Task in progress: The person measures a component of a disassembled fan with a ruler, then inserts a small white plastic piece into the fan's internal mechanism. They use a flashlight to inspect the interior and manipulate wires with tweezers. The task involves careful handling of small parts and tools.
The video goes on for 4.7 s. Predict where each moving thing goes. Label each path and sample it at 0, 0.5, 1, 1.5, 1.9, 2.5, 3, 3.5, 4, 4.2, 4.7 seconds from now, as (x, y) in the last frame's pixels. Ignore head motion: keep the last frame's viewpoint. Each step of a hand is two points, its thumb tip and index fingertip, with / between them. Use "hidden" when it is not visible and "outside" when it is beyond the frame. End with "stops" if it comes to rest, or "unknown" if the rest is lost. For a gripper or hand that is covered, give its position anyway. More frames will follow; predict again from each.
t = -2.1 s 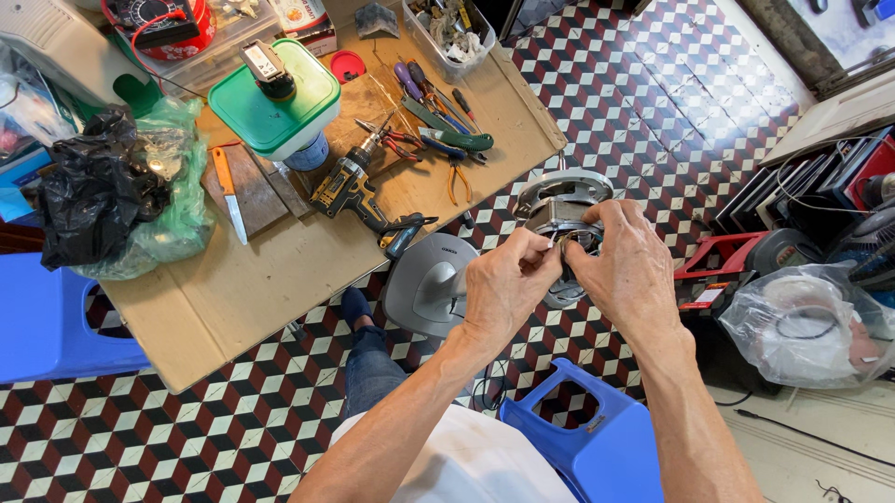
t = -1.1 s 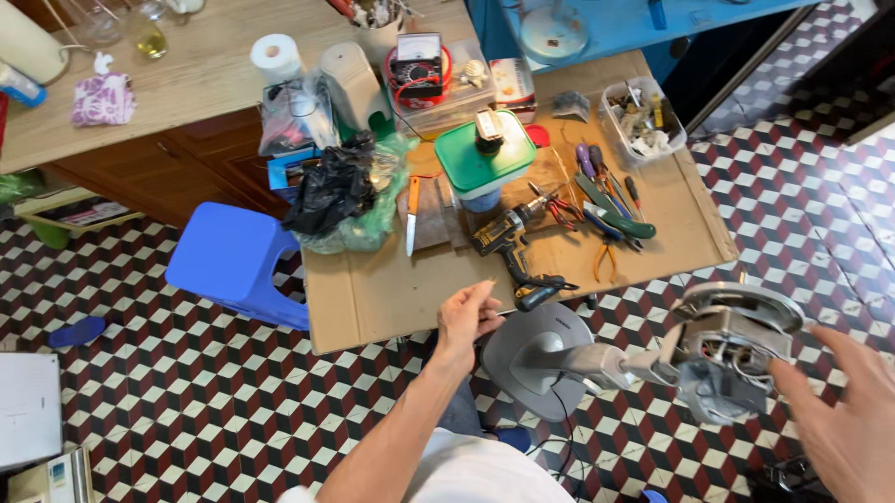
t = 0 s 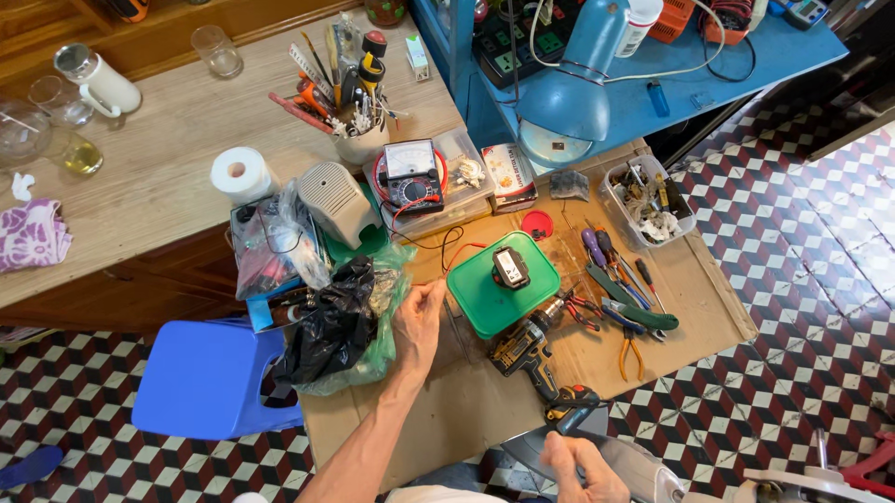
left hand: (437, 289)/(437, 290) (454, 338)/(455, 328) (441, 364)/(443, 363) (465, 383)/(460, 383) (469, 386)/(474, 383) (482, 398)/(486, 387) (493, 380)/(500, 388) (551, 427)/(546, 420) outside/(633, 491) outside outside
right hand: (554, 444)/(552, 442) (533, 446)/(572, 392) (499, 456)/(523, 385) (508, 499)/(540, 425) outside/(546, 435) outside/(546, 448) (522, 459)/(535, 432) (561, 497)/(588, 449) outside outside outside

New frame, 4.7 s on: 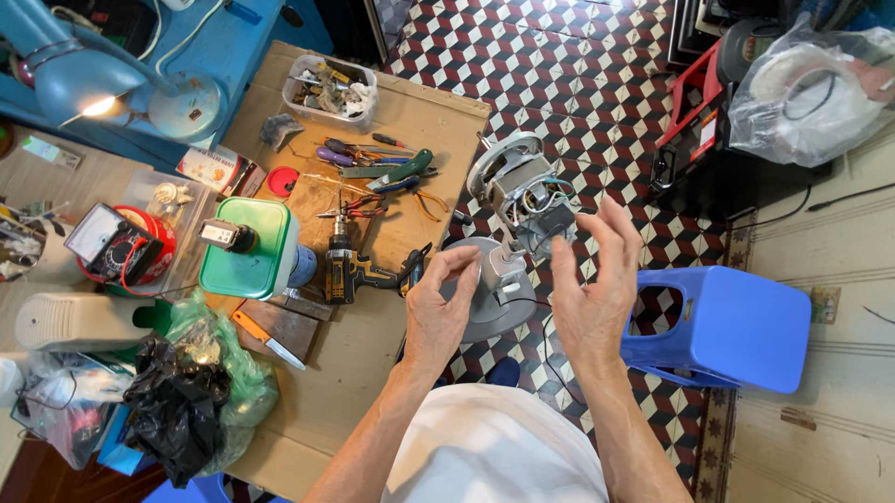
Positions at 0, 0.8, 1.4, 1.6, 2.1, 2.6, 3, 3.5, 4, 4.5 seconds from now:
crumpled black plastic bag: (176, 408) (176, 408) (176, 408) (176, 408) (197, 385) (239, 385) (231, 379) (207, 383) (215, 393) (194, 399)
left hand: (476, 269)/(473, 251) (484, 282)/(480, 267) (373, 297)/(381, 295) (329, 325)/(310, 321) (262, 356)/(217, 351) (304, 352)/(262, 344) (309, 351)/(264, 339) (276, 344)/(246, 343) (280, 346)/(244, 336) (269, 341)/(237, 338)
right hand: (559, 246)/(582, 219) (567, 267)/(581, 244) (422, 295)/(415, 262) (396, 307)/(383, 274) (344, 322)/(325, 291) (319, 332)/(301, 297) (332, 325)/(308, 289) (341, 327)/(318, 299) (338, 338)/(318, 308) (306, 287)/(310, 284)

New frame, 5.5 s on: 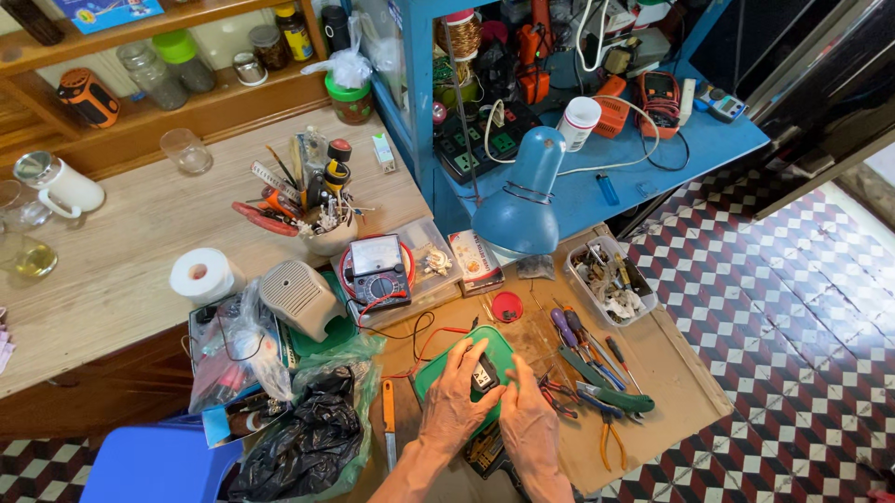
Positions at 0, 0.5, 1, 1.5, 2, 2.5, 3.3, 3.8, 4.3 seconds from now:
black flashlight with white label: (480, 374) (483, 376) (480, 390) (472, 407) (467, 419) (462, 425) (483, 392) (484, 375) (484, 375)
pointed metal tweezers: hidden hidden hidden (601, 376) (598, 378) (595, 364) (617, 397) outside outside
thin flat metal tool: hidden hidden hidden hidden hidden hidden (610, 373) (488, 489) outside
left hand: (500, 392)/(481, 339) (501, 388)/(487, 339) (497, 409)/(482, 354) (481, 434)/(465, 376) (476, 452)/(458, 389) (475, 460)/(457, 397) (499, 432)/(468, 360) outside outside
right hand: (512, 390)/(515, 361) (506, 411)/(510, 374) (529, 415)/(539, 391) (616, 397)/(621, 390) (610, 395)/(615, 385) (600, 377)/(602, 359) (609, 418)/(610, 431) outside outside/(471, 490)

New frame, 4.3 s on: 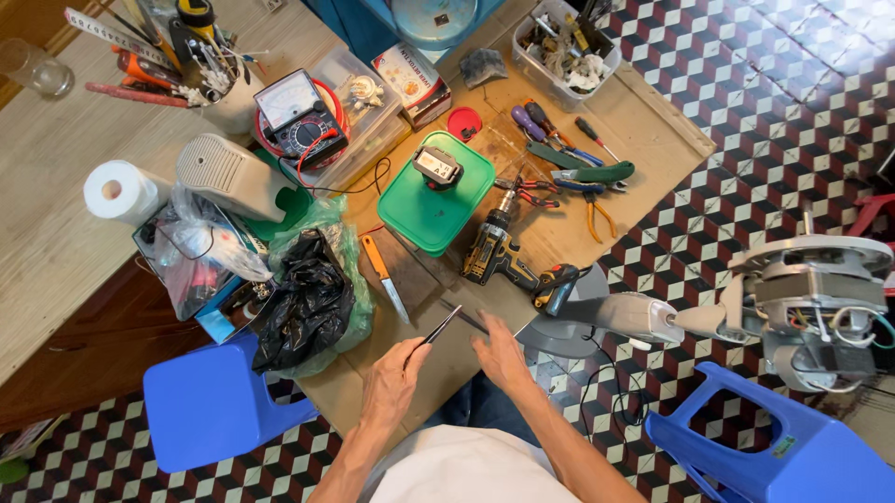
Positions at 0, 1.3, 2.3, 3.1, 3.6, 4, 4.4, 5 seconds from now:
black flashlight with white label: (438, 168) (421, 167) (816, 477) (800, 473) (806, 470) (811, 459) (803, 451) (843, 492)
pointed metal tweezers: (438, 330) (689, 498) outside outside (889, 453) (876, 433) (862, 477) outside
thin flat metal tool: (466, 317) (487, 361) stops
left hand: (424, 349)/(422, 341) (413, 176)/(399, 134) (721, 425)/(763, 397) (689, 423)/(767, 414) (699, 425)/(776, 415) (710, 420)/(775, 399) (707, 411)/(769, 389) (765, 478)/(801, 424)
right hand: (471, 333)/(478, 304) (695, 491)/(666, 476) outside (832, 449)/(859, 447) (852, 407)/(877, 403) (831, 389)/(854, 386) (834, 428)/(869, 414) (837, 481)/(836, 444)

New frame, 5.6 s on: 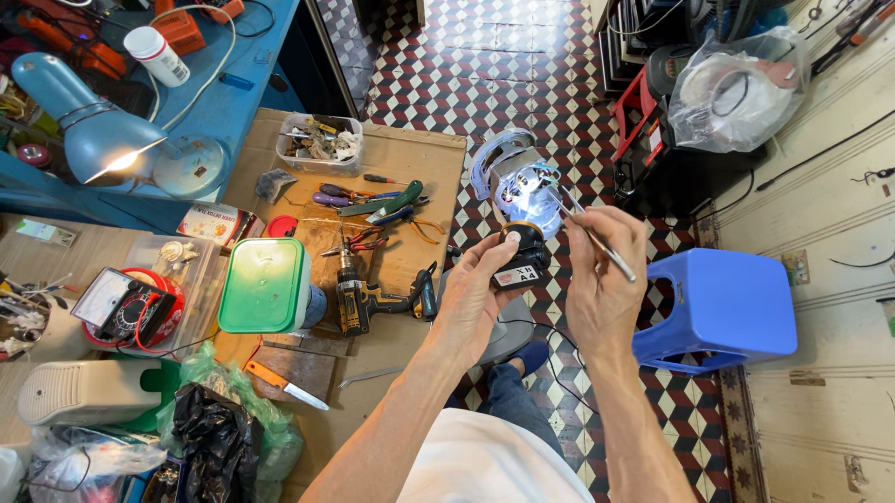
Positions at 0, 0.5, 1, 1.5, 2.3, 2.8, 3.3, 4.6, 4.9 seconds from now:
black flashlight with white label: (519, 258) (523, 258) (519, 257) (516, 254) (506, 254) (508, 258) (524, 263) (541, 258) (544, 256)
pointed metal tweezers: (597, 242) (567, 206) (554, 202) (543, 201) (543, 193) (549, 189) (549, 196) (574, 178) (573, 177)
left hand: (506, 245)/(504, 233) (509, 244)/(509, 237) (506, 243)/(508, 237) (503, 241)/(506, 235) (493, 243)/(499, 236) (497, 246)/(503, 237) (520, 247)/(511, 229) (548, 253)/(519, 216) (550, 254)/(520, 217)
right hand: (573, 229)/(572, 219) (548, 204)/(552, 196) (545, 207)/(544, 196) (537, 208)/(535, 195) (534, 195)/(536, 189) (536, 191)/(538, 187) (536, 198)/(537, 192) (551, 181)/(557, 179) (550, 179)/(559, 177)

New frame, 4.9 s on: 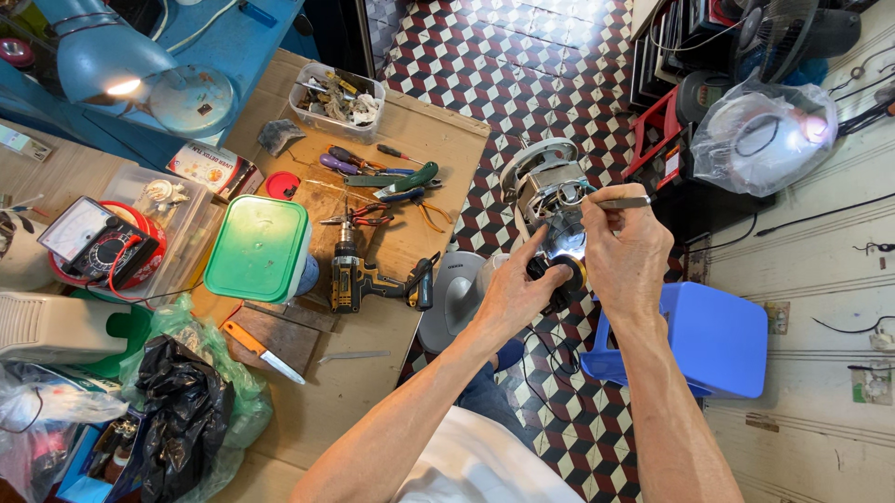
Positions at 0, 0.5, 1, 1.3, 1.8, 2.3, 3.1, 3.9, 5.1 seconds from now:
black flashlight with white label: (558, 274) (535, 283) (527, 253) (548, 263) (559, 256) (575, 261) (560, 249) (540, 230) (544, 272)
pointed metal tweezers: (613, 204) (624, 206) (673, 255) (682, 262) (648, 219) (645, 225) (634, 204) (604, 170) (574, 308)
left hand: (567, 274)/(540, 228) (535, 272)/(520, 247) (544, 276)/(515, 225) (575, 288)/(533, 229) (586, 278)/(547, 231) (598, 278)/(559, 240) (585, 266)/(542, 228) (573, 245)/(519, 205) (570, 304)/(529, 242)
right hand: (588, 201)/(598, 200) (598, 204)/(608, 202) (679, 240)/(662, 241) (717, 233)/(670, 247) (622, 215)/(636, 209) (622, 219)/(632, 215) (614, 199)/(624, 195) (581, 173)/(591, 166) (540, 302)/(563, 264)

